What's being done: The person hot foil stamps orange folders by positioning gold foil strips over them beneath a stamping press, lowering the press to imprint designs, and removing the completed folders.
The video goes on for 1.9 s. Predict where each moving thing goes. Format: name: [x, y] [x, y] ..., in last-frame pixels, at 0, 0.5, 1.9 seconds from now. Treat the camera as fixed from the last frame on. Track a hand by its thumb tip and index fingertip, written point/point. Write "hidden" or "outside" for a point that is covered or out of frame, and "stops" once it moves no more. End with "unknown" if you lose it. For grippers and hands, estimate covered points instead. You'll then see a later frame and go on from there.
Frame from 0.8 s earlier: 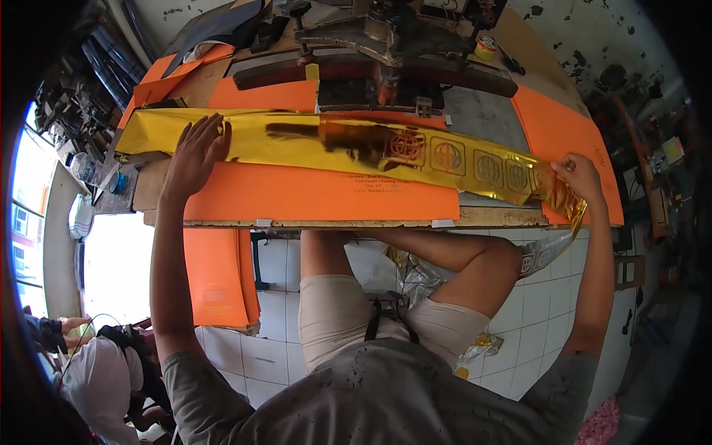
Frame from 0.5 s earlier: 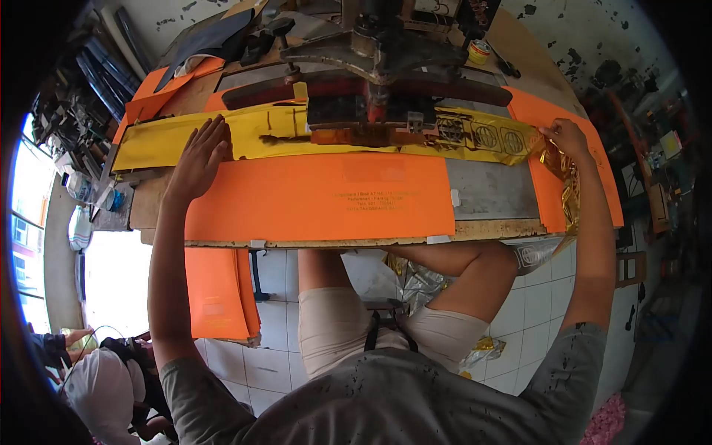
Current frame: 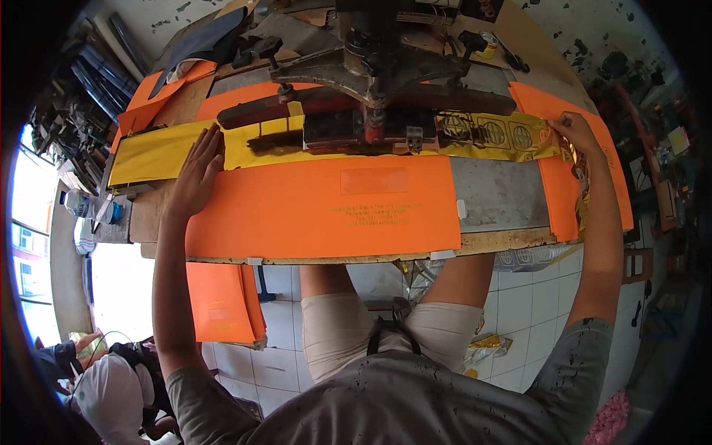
gold foil strip: [298, 138] [297, 139] [278, 137]
left hand: [217, 157]/[216, 130] [219, 156]/[218, 130] [372, 281]/[383, 279]
right hand: [549, 121]/[561, 131] [549, 119]/[561, 129] [492, 203]/[504, 175]

